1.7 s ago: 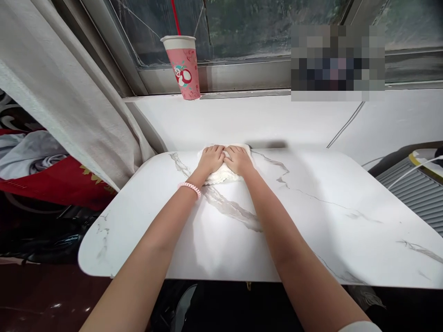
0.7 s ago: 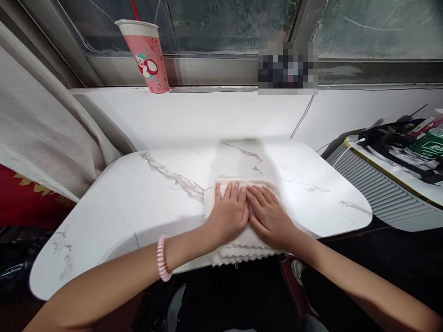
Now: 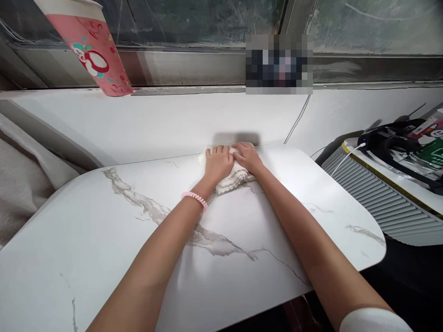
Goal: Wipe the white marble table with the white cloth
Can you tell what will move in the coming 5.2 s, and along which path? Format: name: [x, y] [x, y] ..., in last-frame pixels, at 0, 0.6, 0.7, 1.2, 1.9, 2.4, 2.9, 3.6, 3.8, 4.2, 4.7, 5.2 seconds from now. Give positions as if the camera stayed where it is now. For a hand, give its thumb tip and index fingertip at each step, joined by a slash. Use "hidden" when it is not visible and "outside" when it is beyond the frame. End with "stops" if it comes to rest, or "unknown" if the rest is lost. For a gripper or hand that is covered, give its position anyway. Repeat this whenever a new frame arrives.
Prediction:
white cloth: [231, 170] [251, 171] [253, 175] [283, 241] [247, 226] [220, 181] [210, 166] [214, 201] [219, 247] [196, 288] [180, 193] [174, 171]
left hand: [230, 153]/[229, 150] [253, 156]/[249, 149] [254, 161]/[250, 152] [286, 217]/[276, 196] [249, 204]/[246, 188] [218, 165]/[221, 159] [208, 151]/[211, 147] [211, 185]/[213, 174] [216, 224]/[219, 205] [195, 255]/[204, 228] [179, 174]/[185, 170] [169, 156]/[177, 153]
right hand: [235, 153]/[231, 148] [255, 156]/[252, 149] [256, 161]/[252, 152] [289, 220]/[280, 198] [253, 205]/[245, 191] [224, 166]/[220, 159] [213, 151]/[212, 148] [218, 186]/[216, 174] [222, 226]/[220, 206] [202, 257]/[195, 230] [183, 179]/[182, 171] [176, 160]/[176, 155]

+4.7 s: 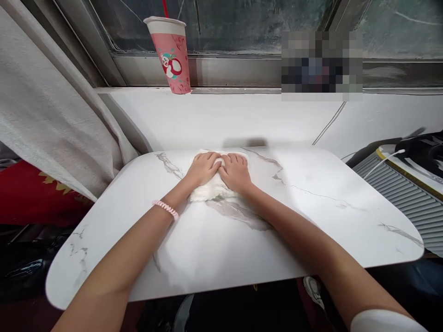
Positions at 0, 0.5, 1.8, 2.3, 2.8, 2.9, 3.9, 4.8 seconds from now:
white cloth: [217, 178] [211, 160] [168, 258] [172, 190] [178, 166] [178, 164] [138, 196] [146, 187]
left hand: [219, 161]/[223, 159] [209, 147]/[214, 145] [168, 232]/[179, 212] [168, 172]/[174, 167] [174, 150]/[177, 147] [174, 148]/[177, 146] [135, 180]/[141, 174] [143, 171]/[146, 166]
right hand: [222, 166]/[220, 160] [215, 150]/[213, 146] [175, 245]/[169, 226] [172, 182]/[170, 175] [178, 157]/[176, 153] [178, 155]/[176, 150] [138, 188]/[142, 182] [147, 178]/[144, 173]

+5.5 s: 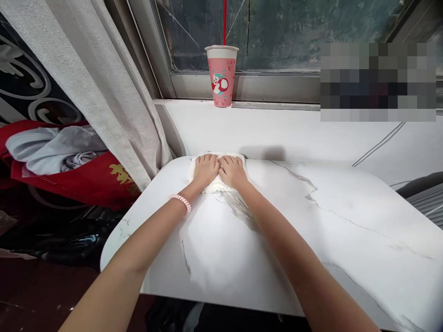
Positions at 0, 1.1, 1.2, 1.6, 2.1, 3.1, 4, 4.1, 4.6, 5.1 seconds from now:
white cloth: [219, 174] [263, 218] [260, 195] [255, 170] [266, 172] [337, 256] [300, 175] [301, 175] [326, 206] [312, 283]
left hand: [216, 161]/[217, 159] [263, 201]/[264, 191] [261, 183]/[263, 178] [258, 159]/[259, 157] [268, 162]/[267, 160] [343, 240]/[333, 215] [305, 163]/[300, 157] [305, 164]/[301, 157] [331, 195]/[322, 180] [311, 265]/[306, 233]
right hand: [221, 167]/[217, 163] [269, 206]/[259, 195] [266, 187]/[257, 180] [263, 163]/[258, 156] [273, 165]/[266, 159] [342, 229]/[329, 222] [304, 162]/[302, 155] [305, 163]/[302, 156] [330, 193]/[324, 180] [316, 261]/[308, 232]

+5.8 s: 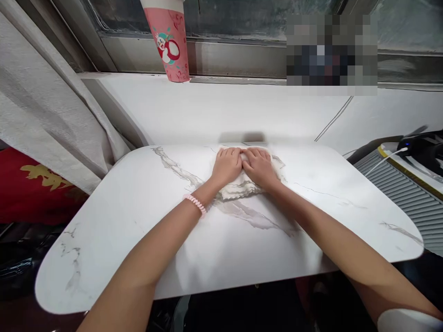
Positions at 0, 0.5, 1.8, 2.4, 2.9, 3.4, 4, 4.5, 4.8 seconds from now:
white cloth: [244, 173] [235, 154] [223, 261] [198, 172] [194, 154] [181, 170] [104, 287] [130, 194] [150, 165]
left hand: [238, 155]/[242, 154] [230, 138]/[234, 138] [216, 234]/[221, 215] [194, 159]/[199, 154] [189, 141]/[195, 138] [174, 157]/[181, 152] [100, 259]/[121, 229] [127, 176]/[139, 169] [144, 151]/[151, 147]
right hand: [244, 161]/[241, 152] [237, 142]/[235, 138] [223, 238]/[219, 214] [200, 160]/[198, 155] [194, 143]/[195, 141] [179, 159]/[182, 154] [88, 298]/[105, 248] [127, 191]/[131, 177] [146, 160]/[146, 152]

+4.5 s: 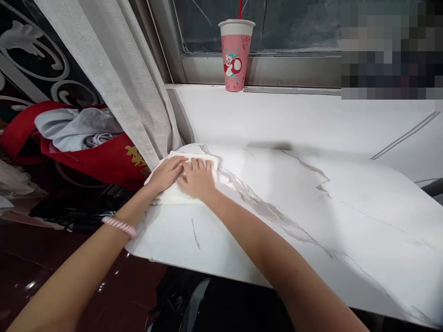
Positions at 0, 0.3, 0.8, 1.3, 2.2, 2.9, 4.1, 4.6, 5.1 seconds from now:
white cloth: [182, 179] [197, 158] [199, 151] [195, 169] [216, 225] [233, 158] [273, 241] [311, 248] [298, 173]
left hand: [183, 164]/[190, 160] [195, 146]/[199, 143] [198, 139]/[202, 139] [192, 157]/[198, 153] [209, 205]/[211, 190] [232, 146]/[233, 143] [276, 226]/[271, 209] [313, 227]/[312, 205] [308, 162]/[307, 157]
right hand: [182, 176]/[185, 166] [196, 154]/[196, 148] [199, 145]/[200, 141] [193, 167]/[195, 158] [213, 220]/[210, 201] [235, 155]/[230, 147] [285, 243]/[271, 215] [323, 226]/[309, 202] [310, 158]/[300, 153]

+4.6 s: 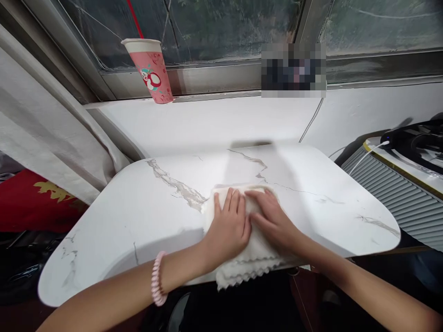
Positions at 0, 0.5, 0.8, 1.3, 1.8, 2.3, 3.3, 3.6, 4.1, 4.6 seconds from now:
white cloth: [246, 234] [242, 168] [243, 159] [274, 166] [286, 209] [269, 230] [229, 161] [208, 166] [204, 193] [169, 273]
left hand: [247, 215]/[248, 196] [246, 158]/[247, 152] [246, 150]/[246, 146] [278, 155]/[274, 150] [293, 192]/[286, 178] [272, 214]/[272, 196] [227, 150]/[229, 146] [207, 153]/[210, 148] [200, 180]/[205, 171] [171, 246]/[180, 221]
right hand: [252, 212]/[240, 194] [248, 154]/[242, 150] [248, 147]/[243, 144] [279, 153]/[273, 148] [294, 192]/[287, 180] [272, 211]/[269, 195] [230, 149]/[228, 147] [211, 152]/[211, 150] [206, 180]/[204, 172] [176, 256]/[176, 221]

